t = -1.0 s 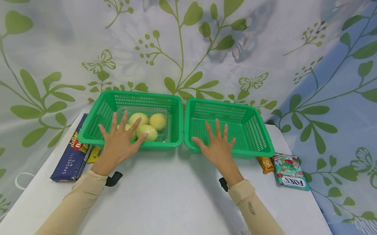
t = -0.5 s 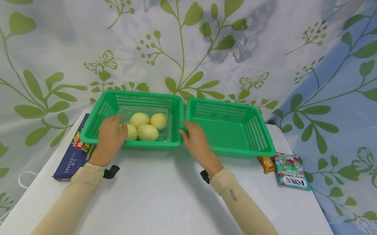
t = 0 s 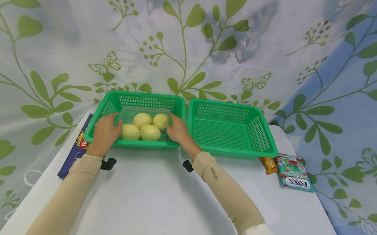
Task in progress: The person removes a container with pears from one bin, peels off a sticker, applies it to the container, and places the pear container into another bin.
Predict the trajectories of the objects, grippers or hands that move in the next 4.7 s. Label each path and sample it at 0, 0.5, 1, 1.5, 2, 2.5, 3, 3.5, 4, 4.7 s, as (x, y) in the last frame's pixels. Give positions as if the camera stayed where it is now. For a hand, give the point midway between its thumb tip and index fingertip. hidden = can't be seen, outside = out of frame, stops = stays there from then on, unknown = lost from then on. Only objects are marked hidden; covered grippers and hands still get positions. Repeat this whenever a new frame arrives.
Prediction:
left hand: (120, 117) (121, 118) (121, 118) (121, 117) (122, 117) (122, 116) (116, 118) (116, 119) (113, 118) (111, 116)

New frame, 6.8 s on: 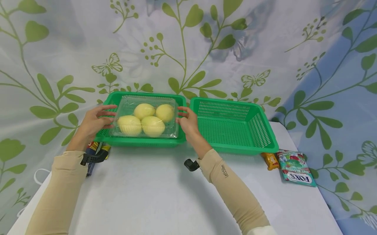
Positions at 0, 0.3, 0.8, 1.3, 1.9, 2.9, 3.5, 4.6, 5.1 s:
clear plastic container of pears: (146, 117) (146, 117) (148, 115) (150, 117) (154, 120) (158, 129) (159, 132) (163, 145) (165, 150)
left hand: (117, 112) (117, 112) (117, 110) (119, 110) (122, 114) (125, 122) (126, 124) (130, 135) (131, 139)
right hand: (180, 115) (180, 114) (184, 113) (188, 113) (192, 116) (198, 126) (201, 128) (209, 140) (210, 144)

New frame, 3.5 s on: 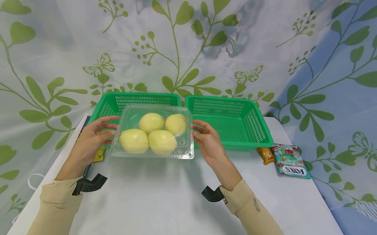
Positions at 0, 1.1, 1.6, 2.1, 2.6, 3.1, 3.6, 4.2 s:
clear plastic container of pears: (153, 131) (158, 145) (160, 149) (161, 153) (162, 163) (165, 169) (166, 177) (166, 178)
left hand: (120, 124) (124, 135) (125, 140) (125, 143) (126, 153) (131, 159) (134, 168) (132, 171)
right hand: (195, 126) (203, 137) (204, 142) (206, 146) (207, 156) (207, 161) (205, 171) (206, 171)

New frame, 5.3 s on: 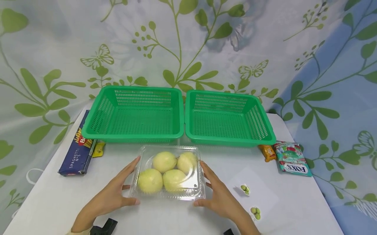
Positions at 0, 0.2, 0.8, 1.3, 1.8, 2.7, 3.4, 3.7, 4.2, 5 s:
clear plastic container of pears: (168, 173) (169, 170) (171, 165) stops
white sticker with green fruit picture: (244, 190) (244, 190) (244, 190) (244, 190) (244, 190) (244, 190) (244, 190) (244, 189) (243, 188) (244, 181)
left hand: (142, 180) (143, 178) (145, 174) stops
right hand: (200, 182) (200, 179) (201, 174) (202, 174) (202, 174) (238, 181) (239, 188) (242, 188) (244, 189) (246, 183)

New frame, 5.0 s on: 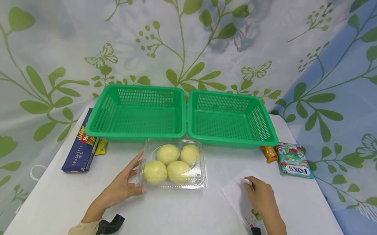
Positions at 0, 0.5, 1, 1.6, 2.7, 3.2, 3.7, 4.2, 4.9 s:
white sticker with green fruit picture: (246, 181) (243, 175) (223, 162) (196, 148) (177, 148) (174, 152) (174, 154) (176, 154) (177, 157)
right hand: (248, 184) (244, 177) (223, 163) (198, 150) (179, 152) (176, 154) (176, 158) (177, 166) (179, 173)

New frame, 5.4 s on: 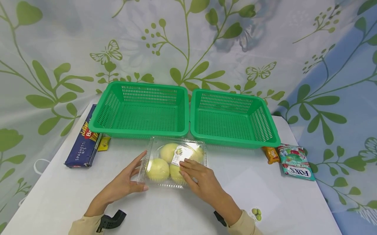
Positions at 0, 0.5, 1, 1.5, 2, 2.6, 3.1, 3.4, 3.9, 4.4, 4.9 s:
left hand: (150, 169) (148, 168) (144, 161) (144, 161) (143, 162) (142, 163) (142, 163) (142, 164) (142, 165) (143, 165) (143, 160)
right hand: (183, 171) (186, 169) (210, 155) (212, 157) (210, 158) (211, 164) (211, 165) (212, 166) (214, 165) (218, 162) (222, 156)

